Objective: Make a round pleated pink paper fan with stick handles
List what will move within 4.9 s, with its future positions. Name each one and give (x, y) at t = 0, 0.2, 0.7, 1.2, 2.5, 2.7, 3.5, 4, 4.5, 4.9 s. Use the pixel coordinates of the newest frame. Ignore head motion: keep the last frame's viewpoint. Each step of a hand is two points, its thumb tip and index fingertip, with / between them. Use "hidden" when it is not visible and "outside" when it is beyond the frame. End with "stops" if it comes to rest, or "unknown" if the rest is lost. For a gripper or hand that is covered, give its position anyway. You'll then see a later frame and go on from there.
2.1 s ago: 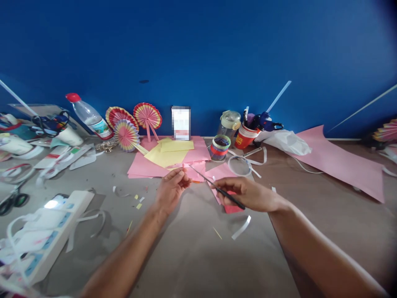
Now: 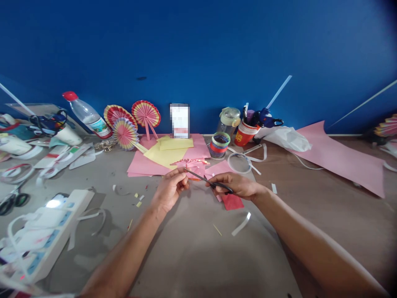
black-handled scissors: (211, 183) (211, 183) (225, 179) (236, 176) (239, 183) stops
pleated pink paper fan piece: (189, 163) (189, 163) (194, 173) (194, 189) (199, 189) (200, 195) (202, 178) (204, 187) (203, 193) (201, 185)
left hand: (188, 174)/(188, 172) (187, 175)/(189, 172) (186, 172)/(188, 168) (191, 229)/(199, 235) (193, 184)/(191, 184) (194, 183)/(191, 184) (192, 180)/(191, 181) (203, 201)/(205, 194) (205, 185)/(204, 185) (200, 183)/(200, 179)
right hand: (215, 190)/(206, 187) (215, 190)/(207, 187) (229, 189)/(214, 183) (238, 178)/(237, 167) (220, 184)/(212, 172) (198, 189)/(195, 173) (210, 176)/(211, 175) (219, 177)/(215, 177) (213, 184)/(210, 185) (212, 173)/(208, 160)

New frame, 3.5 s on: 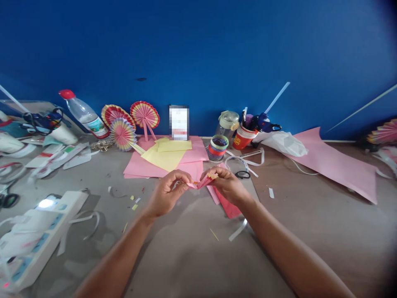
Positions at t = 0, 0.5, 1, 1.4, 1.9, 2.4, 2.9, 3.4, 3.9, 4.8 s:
pleated pink paper fan piece: (200, 182) (202, 191) (201, 197) (199, 189) (193, 176) (194, 176) (196, 178) stops
left hand: (190, 183)/(188, 184) (200, 206)/(203, 198) (203, 189)/(202, 189) (198, 187)/(197, 183) (191, 178)/(188, 174) (194, 181)/(191, 175) (197, 184)/(195, 177) (198, 185)/(195, 179) stops
right hand: (208, 180)/(209, 178) (217, 181)/(213, 181) (211, 187)/(208, 189) (210, 177)/(207, 163) (199, 184)/(198, 181) (203, 179)/(204, 184) (203, 179)/(205, 185) (204, 179)/(206, 185) (204, 178)/(208, 186) (209, 170)/(208, 181)

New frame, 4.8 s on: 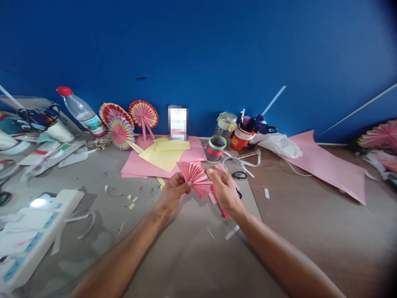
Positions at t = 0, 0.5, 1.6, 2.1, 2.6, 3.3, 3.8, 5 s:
pleated pink paper fan piece: (195, 179) (193, 177) (192, 192) (198, 197) (200, 197) (209, 194) (210, 194) (225, 200)
left hand: (194, 183)/(190, 180) (190, 178)/(186, 178) (196, 185)/(199, 186) (202, 198)/(204, 195) (204, 194)/(205, 193) (212, 198)/(213, 201) (214, 211)/(211, 208) (190, 184)/(194, 182)
right hand: (207, 170)/(206, 180) (204, 176)/(204, 182) (215, 170)/(208, 165) (237, 222)/(229, 223) (218, 206)/(213, 192) (209, 183)/(213, 166) (212, 176)/(215, 168) (223, 174)/(223, 170)

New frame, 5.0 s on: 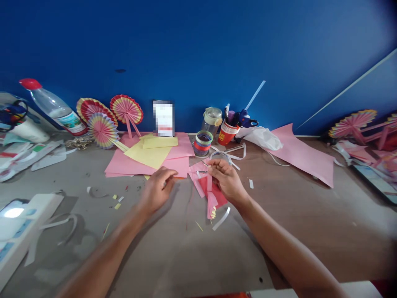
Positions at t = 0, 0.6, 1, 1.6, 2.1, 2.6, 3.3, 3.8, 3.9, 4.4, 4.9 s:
pleated pink paper fan piece: (211, 193) (217, 194) (221, 190) (188, 218) (184, 222) (186, 214) (185, 220) stops
white strip of double-sided tape: (222, 220) (222, 220) (222, 220) (222, 220) (222, 220) (222, 220) (222, 220) (222, 220) (222, 220) (218, 229) (225, 220)
left hand: (176, 180)/(181, 177) (187, 191)/(190, 195) (156, 152)/(156, 149) (170, 168)/(173, 167) (186, 214)/(187, 215) (183, 233)/(185, 236) (184, 245)/(187, 230) (183, 246)/(184, 234) (184, 245)/(184, 234) (183, 244)/(193, 219) (182, 244)/(192, 207)
right hand: (208, 168)/(209, 164) (214, 164)/(214, 162) (216, 160)/(216, 158) (187, 191)/(188, 191) (188, 193)/(185, 195) (187, 194)/(189, 197) (187, 195)/(188, 196) (204, 191)/(198, 195) (215, 202)/(209, 207) (223, 219)/(223, 224) (227, 215)/(230, 221)

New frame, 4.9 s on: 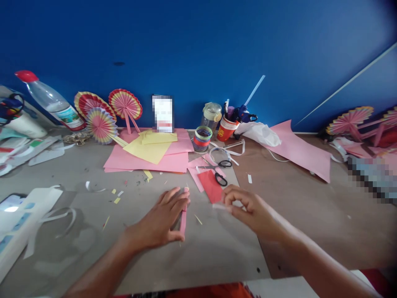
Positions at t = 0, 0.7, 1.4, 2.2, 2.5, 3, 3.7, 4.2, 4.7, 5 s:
pleated pink paper fan piece: (184, 214) (184, 216) (179, 215) (177, 213) (180, 217) (177, 229) (180, 197) (182, 198) (176, 200) (176, 200)
white strip of double-sided tape: (223, 206) (192, 173) (182, 174) (176, 197) (180, 199) (172, 209) (179, 188) (186, 193) (149, 175) (158, 188)
left hand: (181, 236)/(191, 201) (188, 238)/(189, 208) (182, 219)/(180, 200) (183, 213)/(173, 185) (178, 217)/(173, 194) (168, 226)/(173, 212) (171, 201)/(172, 202) (164, 204)/(171, 205) stops
right hand: (225, 207)/(229, 213) (189, 192)/(191, 174) (188, 181)/(191, 182) (183, 212)/(185, 203) (185, 215)/(186, 206) (188, 230)/(177, 216) (193, 198)/(185, 194) (202, 204)/(193, 200) (165, 187)/(169, 186) (169, 193)/(173, 195)

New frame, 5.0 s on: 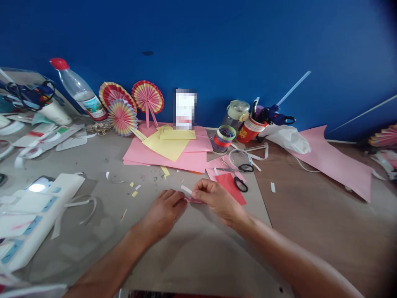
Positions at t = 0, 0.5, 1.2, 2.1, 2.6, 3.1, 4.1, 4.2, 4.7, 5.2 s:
pleated pink paper fan piece: (194, 200) (194, 201) (189, 199) (187, 199) stops
white strip of double-sided tape: (188, 190) (190, 199) (186, 197) (185, 198) (184, 198) (183, 199) (183, 198) (183, 198) (183, 199) hidden
left hand: (182, 206)/(187, 205) (176, 211)/(185, 206) (176, 213)/(182, 208) (174, 217)/(181, 209) (174, 216)/(182, 209) (174, 217)/(182, 209) (171, 217)/(182, 209) (171, 217)/(182, 209) (169, 213)/(183, 206) (175, 214)/(185, 209)
right hand: (190, 194)/(194, 196) (195, 201)/(199, 206) (190, 196)/(196, 201) (185, 196)/(192, 202) (190, 196)/(192, 202) (185, 197)/(192, 203) (184, 195)/(191, 202) (185, 196)/(191, 203) (186, 197)/(191, 202) (189, 196)/(190, 201)

